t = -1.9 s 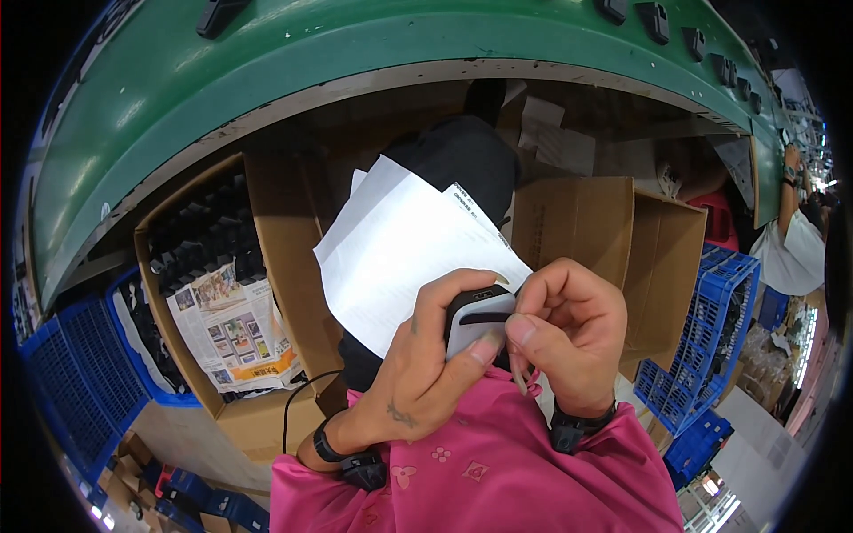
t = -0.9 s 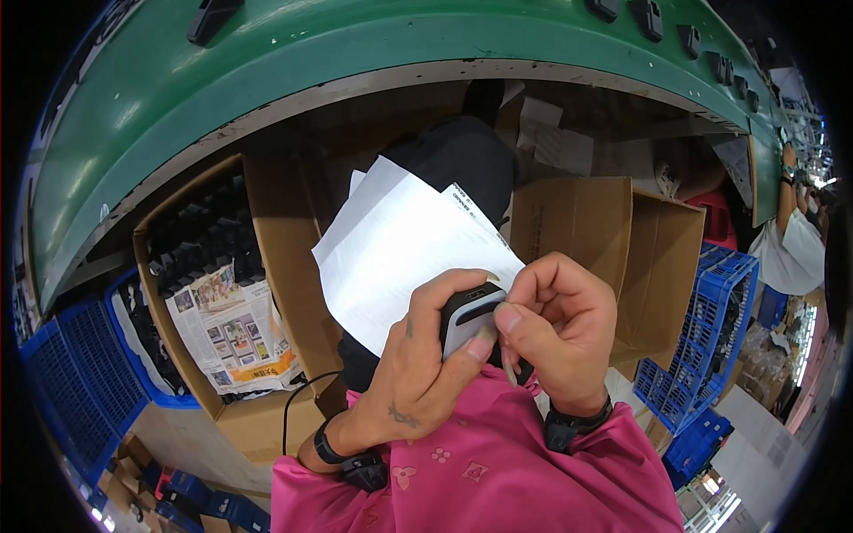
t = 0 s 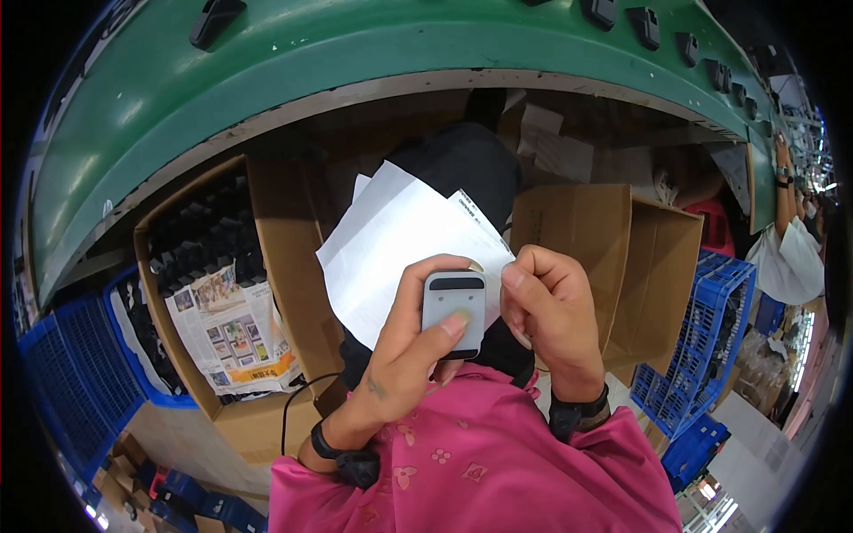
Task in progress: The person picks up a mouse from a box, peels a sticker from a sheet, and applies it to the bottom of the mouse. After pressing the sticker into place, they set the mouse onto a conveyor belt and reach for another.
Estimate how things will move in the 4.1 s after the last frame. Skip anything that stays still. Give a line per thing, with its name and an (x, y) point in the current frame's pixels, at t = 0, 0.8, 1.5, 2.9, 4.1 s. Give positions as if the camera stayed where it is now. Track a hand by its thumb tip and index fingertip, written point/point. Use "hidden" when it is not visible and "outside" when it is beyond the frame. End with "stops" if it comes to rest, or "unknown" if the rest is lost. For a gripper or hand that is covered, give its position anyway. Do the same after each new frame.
black mouse with grey base: (453, 313) (231, 280) hidden hidden hidden
white sheets of black stickers: (407, 253) (403, 261) (400, 278) (567, 307) (663, 313)
left hand: (461, 319)/(463, 270) (243, 279)/(224, 275) (267, 287)/(269, 286) (420, 387)/(418, 349) (398, 299)/(384, 316)
right hand: (510, 270)/(521, 299) (509, 269)/(514, 260) (504, 332)/(511, 272) (699, 350)/(707, 287) (804, 363)/(814, 288)

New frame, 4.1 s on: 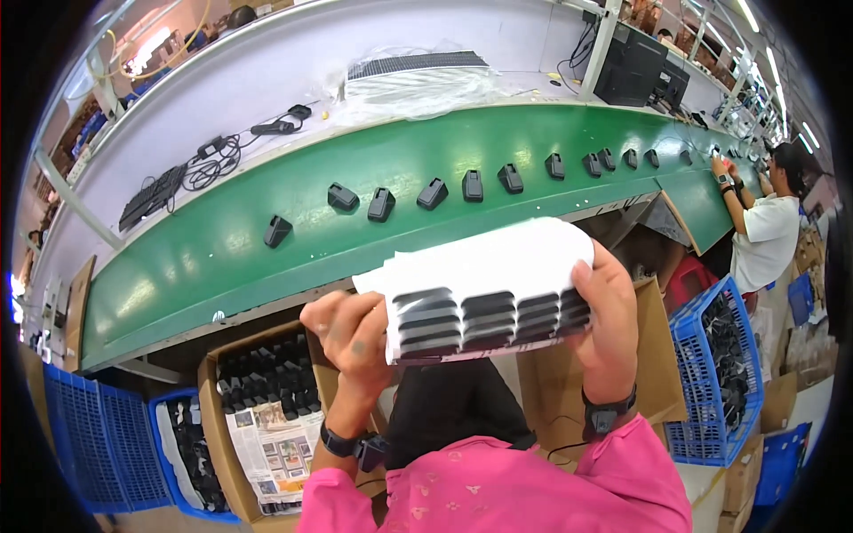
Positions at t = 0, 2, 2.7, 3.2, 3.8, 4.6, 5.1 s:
black mouse with grey base: (277, 231) (430, 289) (429, 313) (409, 310) (429, 301) stops
white sheets of black stickers: (482, 290) (449, 317) stops
left hand: (398, 310)/(392, 302) (435, 300)/(437, 288) (416, 306)/(421, 300) (414, 310)/(403, 296) (451, 346)/(447, 321) stops
right hand: (579, 260)/(558, 234) (496, 328)/(510, 299) (481, 339)/(487, 321) (486, 332)/(490, 331) (466, 325)/(470, 323) stops

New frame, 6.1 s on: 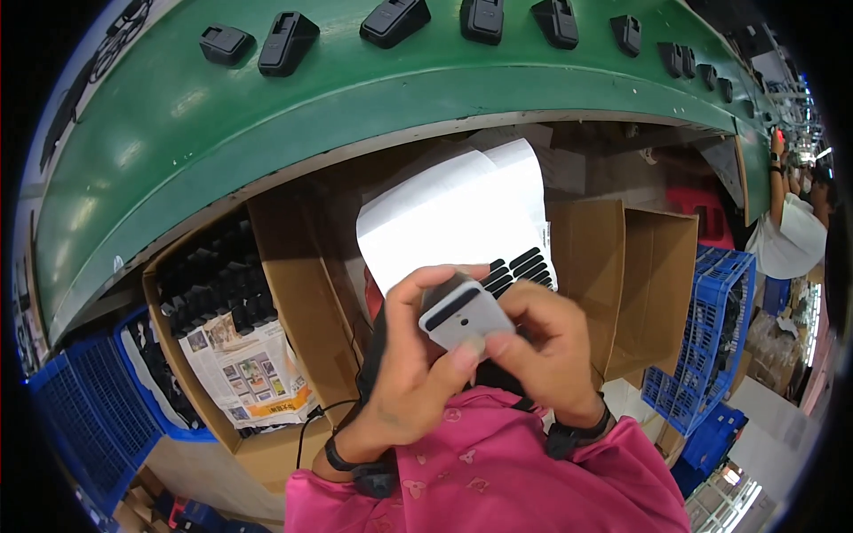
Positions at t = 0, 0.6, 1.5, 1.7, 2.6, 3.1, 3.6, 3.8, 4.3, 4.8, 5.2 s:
black mouse with grey base: (464, 316) (375, 253) (391, 284) (432, 311) (466, 351) (463, 352) (460, 350) (446, 337) (339, 311) (230, 336) (233, 327)
black strip sticker: hidden hidden hidden (501, 307) (472, 348) (468, 347) (463, 346) (445, 323) hidden hidden hidden
left hand: (472, 340)/(443, 266) (364, 267)/(369, 206) (415, 307)/(383, 233) (452, 336)/(423, 263) (482, 369)/(465, 300) (479, 369)/(460, 302) (475, 367)/(456, 303) (459, 355)/(446, 294) (323, 306)/(328, 293) (238, 327)/(229, 330) (223, 332)/(219, 332)
right hand: (491, 339)/(500, 321) (470, 294)/(483, 258) (487, 308)/(493, 306) (526, 318)/(529, 315) (519, 340)/(522, 337) (508, 340)/(508, 331) (497, 332)/(502, 326) (492, 317)/(507, 321) (555, 265)/(563, 285) (584, 225)/(587, 239) (580, 245)/(581, 254)

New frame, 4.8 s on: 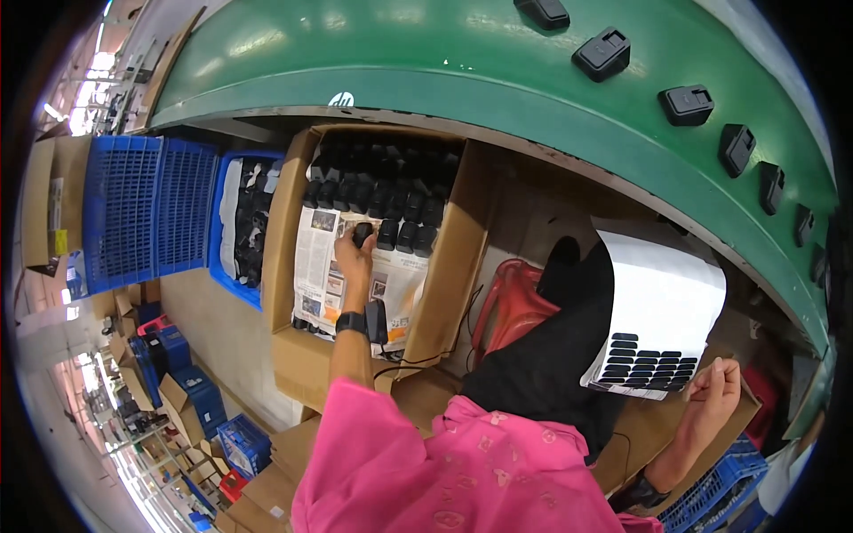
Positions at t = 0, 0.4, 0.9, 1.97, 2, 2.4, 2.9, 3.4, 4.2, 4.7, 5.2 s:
black mouse with grey base: (361, 236) (379, 232) hidden hidden hidden hidden hidden hidden hidden hidden hidden
black mouse with grey base: (542, 11) (542, 11) outside (637, 347) (637, 353) (644, 394) (643, 398) (640, 395) (637, 386) (634, 380) (593, 414)
black strip sticker: hidden hidden hidden (681, 393) (684, 398) (675, 399) (670, 398) (668, 394) (661, 383) (659, 370) hidden
left hand: (377, 234)/(363, 231) (367, 231)/(361, 227) outside (658, 363)/(664, 314) (658, 370)/(666, 321) (664, 412)/(675, 367) (663, 413)/(671, 372) (660, 412)/(669, 372) (653, 401)/(670, 360) (662, 391)/(665, 349) (617, 432)/(641, 382)
right hand: (724, 362)/(718, 372) (713, 373)/(709, 380) (658, 373)/(675, 362) (684, 402)/(687, 406) (691, 406)/(692, 410) (691, 413)/(693, 413) (684, 412)/(686, 409) (683, 408)/(685, 408) (678, 394)/(681, 397) (667, 399)/(659, 397) (632, 423)/(643, 408)

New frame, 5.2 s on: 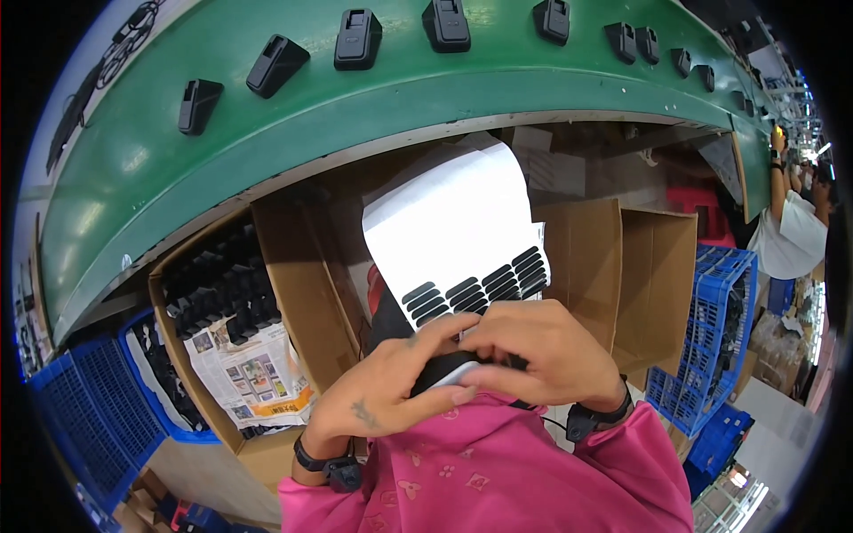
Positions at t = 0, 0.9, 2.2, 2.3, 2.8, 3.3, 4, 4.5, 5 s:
black mouse with grey base: (448, 374) (402, 316) (448, 348) stops
black strip sticker: hidden (462, 287) (446, 337) (445, 337) (444, 335) (447, 343) (444, 338) (442, 338) hidden
left hand: (465, 384)/(465, 317) (421, 344)/(402, 273) (455, 370)/(450, 304) stops
right hand: (484, 363)/(483, 342) (488, 296)/(496, 296) (479, 337)/(483, 335) (476, 338)/(481, 334) (473, 340)/(484, 333) (479, 344)/(486, 336) (475, 340)/(481, 332) (473, 336)/(479, 329) unknown

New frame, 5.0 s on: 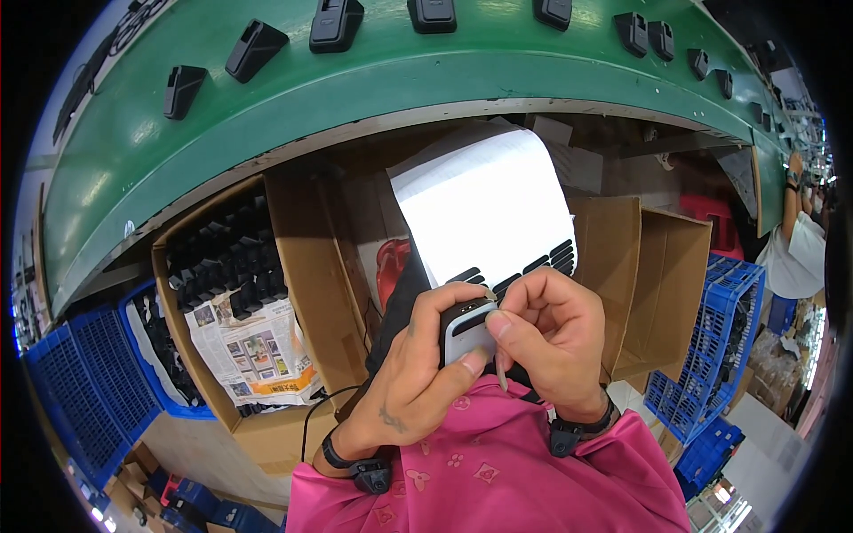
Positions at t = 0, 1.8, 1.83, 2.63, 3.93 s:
black mouse with grey base: (468, 334) (213, 335) (218, 328) hidden hidden
black mouse with grey base: (432, 13) (432, 13) (432, 13) (432, 13) (468, 228)
left hand: (475, 356)/(472, 290) (230, 316)/(225, 306) (229, 317)/(224, 311) (174, 232)/(156, 226) (494, 245)/(470, 192)

